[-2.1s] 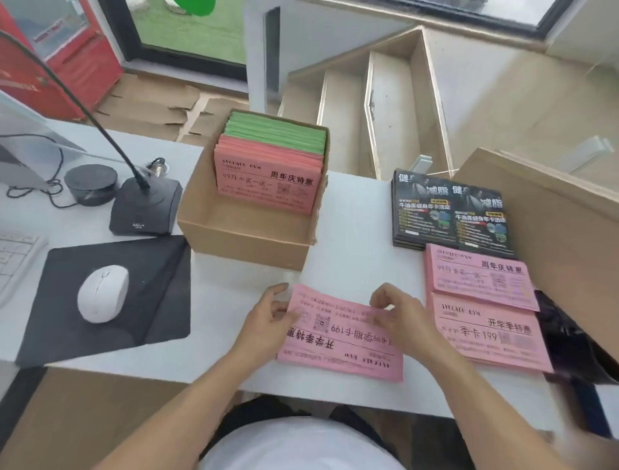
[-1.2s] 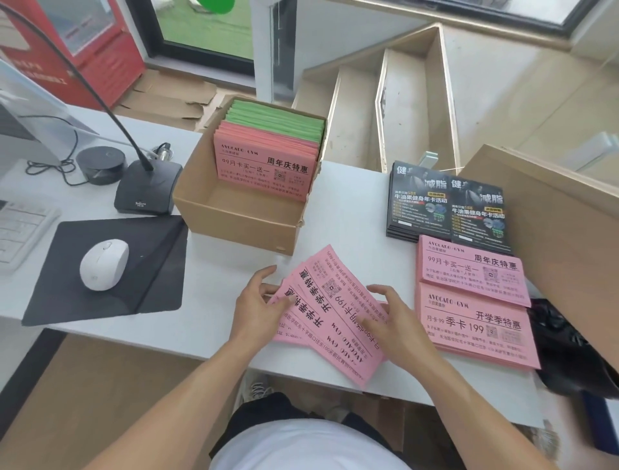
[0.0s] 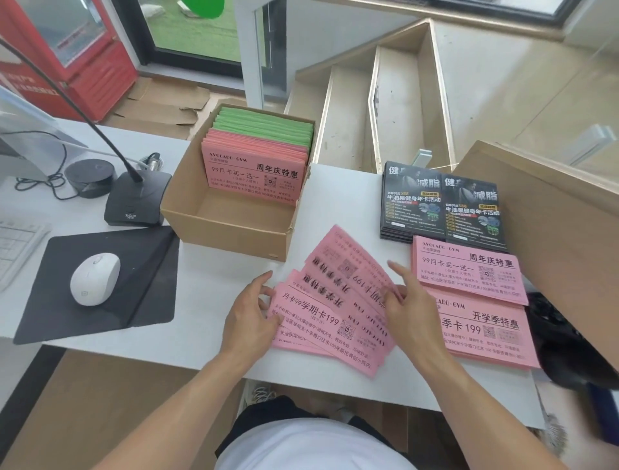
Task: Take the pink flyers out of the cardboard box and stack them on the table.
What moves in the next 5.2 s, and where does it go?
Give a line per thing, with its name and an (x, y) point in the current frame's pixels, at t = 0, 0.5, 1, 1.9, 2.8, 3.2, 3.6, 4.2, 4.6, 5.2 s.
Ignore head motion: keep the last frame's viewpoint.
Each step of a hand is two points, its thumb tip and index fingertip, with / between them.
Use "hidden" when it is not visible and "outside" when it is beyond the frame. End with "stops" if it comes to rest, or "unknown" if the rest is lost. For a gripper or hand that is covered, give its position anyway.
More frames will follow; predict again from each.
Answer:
bunch of pink flyers: (339, 302) (346, 309) (335, 319) (326, 336) (302, 294) (302, 288) (299, 288) (294, 282) (293, 280) (306, 297)
left hand: (279, 315)/(269, 272) (284, 309)/(267, 271) (314, 312)/(306, 251) (297, 326)/(266, 296) (295, 301)/(286, 291) (294, 273)/(273, 254) (286, 259)/(263, 253) (237, 257)/(243, 265) (256, 261)/(251, 244) (261, 252)/(274, 258)
right hand: (383, 287)/(388, 258) (382, 298)/(428, 257) (368, 297)/(399, 260) (315, 337)/(330, 295) (334, 291)/(320, 283) (337, 277)/(329, 276) (335, 278)/(323, 271) (334, 280)/(325, 273) (329, 290)/(323, 274) (329, 298)/(330, 290)

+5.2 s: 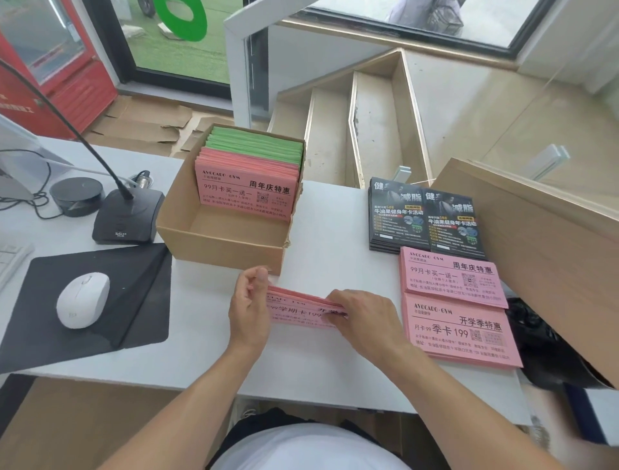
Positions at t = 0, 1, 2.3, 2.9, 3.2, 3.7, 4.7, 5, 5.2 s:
bunch of pink flyers: (304, 309) (450, 334) (456, 327) (456, 327) (462, 326) (468, 330) (471, 319) stops
left hand: (260, 266)/(271, 271) (415, 303)/(398, 272) (421, 358)/(428, 295) (427, 341)/(416, 288) (430, 348)/(422, 284) (388, 336)/(365, 282) (320, 258)/(315, 220) (217, 198)/(215, 171) (216, 199)/(210, 168)
right hand: (326, 309)/(327, 301) (490, 328)/(516, 298) (468, 346)/(503, 302) (480, 353)/(494, 305) (486, 359)/(506, 302) (415, 329)/(430, 280) (329, 263)/(332, 236) (272, 200)/(262, 193) (266, 195)/(260, 186)

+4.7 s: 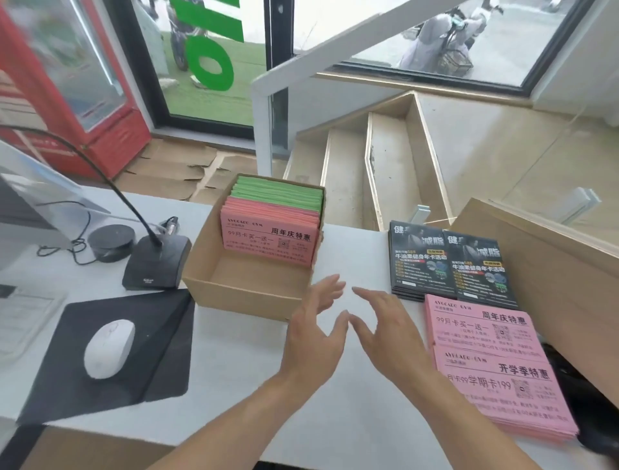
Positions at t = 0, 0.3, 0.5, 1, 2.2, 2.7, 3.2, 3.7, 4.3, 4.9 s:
bunch of pink flyers: (268, 239) (268, 239) (259, 236) (259, 239) (251, 241) (350, 345) (417, 421) (449, 445) outside outside
left hand: (344, 314)/(339, 275) (242, 248)/(240, 222) (240, 248)/(235, 217) (244, 247)/(239, 218) (236, 238)/(210, 191) (320, 336)/(322, 322) (379, 415)/(381, 388) (396, 421)/(401, 409) (458, 435)/(445, 388) outside/(479, 418)
right hand: (352, 317)/(354, 288) (294, 249)/(285, 243) (288, 243)/(282, 233) (294, 246)/(284, 236) (285, 243)/(267, 201) (411, 349)/(388, 328) (454, 430)/(446, 408) (479, 437)/(477, 413) outside/(578, 450) outside

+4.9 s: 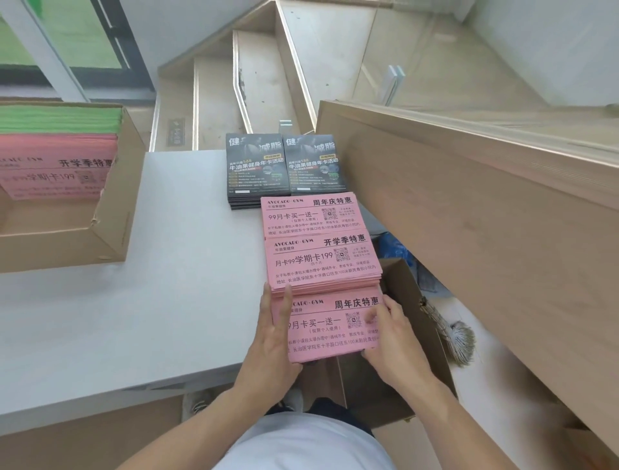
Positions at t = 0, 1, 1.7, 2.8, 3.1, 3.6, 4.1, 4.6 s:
bunch of pink flyers: (329, 324) (324, 315) (318, 315) stops
bunch of pink flyers: (53, 174) (53, 174) (53, 174) (41, 170) (31, 174) outside (139, 277) (144, 278)
left hand: (313, 351)/(283, 285) (319, 350)/(278, 277) (153, 288)/(134, 259) (1, 183)/outside (5, 184)/outside (2, 185)/outside (112, 285)/(97, 275) (122, 283)/(120, 277)
right hand: (359, 342)/(365, 321) (339, 319)/(354, 281) (154, 277)/(149, 258) (85, 185)/(53, 150) (84, 176)/(54, 151) (43, 160)/outside (197, 268)/(162, 243) (195, 274)/(168, 242)

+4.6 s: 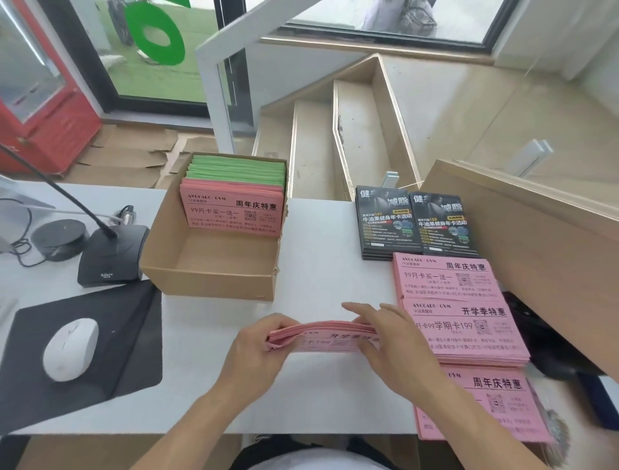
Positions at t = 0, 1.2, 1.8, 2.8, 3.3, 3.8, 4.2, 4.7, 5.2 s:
bunch of pink flyers: (325, 337) (405, 361) (449, 395) (442, 386) (481, 392) stops
bunch of pink flyers: (232, 210) (232, 210) (232, 210) (232, 210) (232, 210) (226, 205) (216, 223) (298, 290) (343, 350)
left hand: (299, 334)/(303, 332) (384, 336)/(383, 333) (450, 435)/(399, 352) (435, 426)/(411, 358) (286, 297)/(271, 266) (205, 235)/(190, 214) (202, 230)/(181, 200) (269, 292)/(272, 280) (314, 355)/(314, 337)
right hand: (358, 336)/(342, 302) (460, 385)/(469, 359) (522, 400)/(548, 364) (520, 443)/(521, 404) (331, 288)/(316, 272) (248, 216)/(238, 200) (245, 231)/(234, 212) (337, 282)/(315, 266) (387, 353)/(377, 331)

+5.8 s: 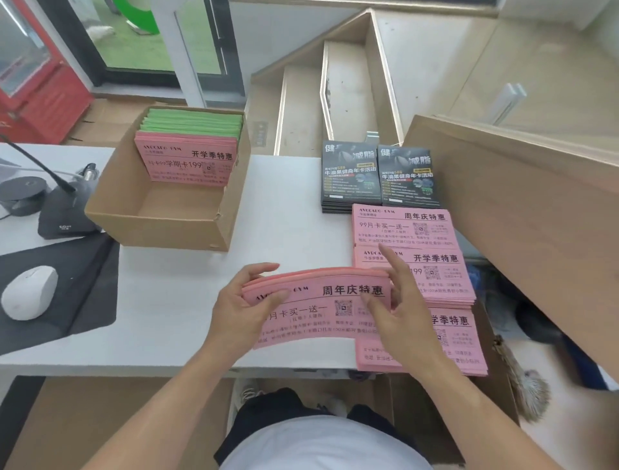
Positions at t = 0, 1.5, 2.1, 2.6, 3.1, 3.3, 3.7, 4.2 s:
bunch of pink flyers: (317, 307) (392, 337) (412, 345) hidden hidden hidden (444, 352) (444, 352)
bunch of pink flyers: (186, 162) (186, 162) (186, 162) (186, 162) (181, 159) (173, 167) (153, 164) (273, 291)
left hand: (288, 292)/(278, 267) (409, 332)/(403, 310) (356, 301)/(328, 275) (166, 188)/(161, 174) (164, 184)/(157, 170) (166, 185)/(157, 167) (130, 166)/(98, 120) (244, 296)/(251, 279)
right hand: (365, 297)/(379, 248) (433, 365)/(466, 294) (413, 340)/(445, 264) (201, 169)/(186, 143) (206, 172)/(202, 143) (210, 173)/(198, 161) (190, 138)/(175, 140) (311, 289)/(296, 274)

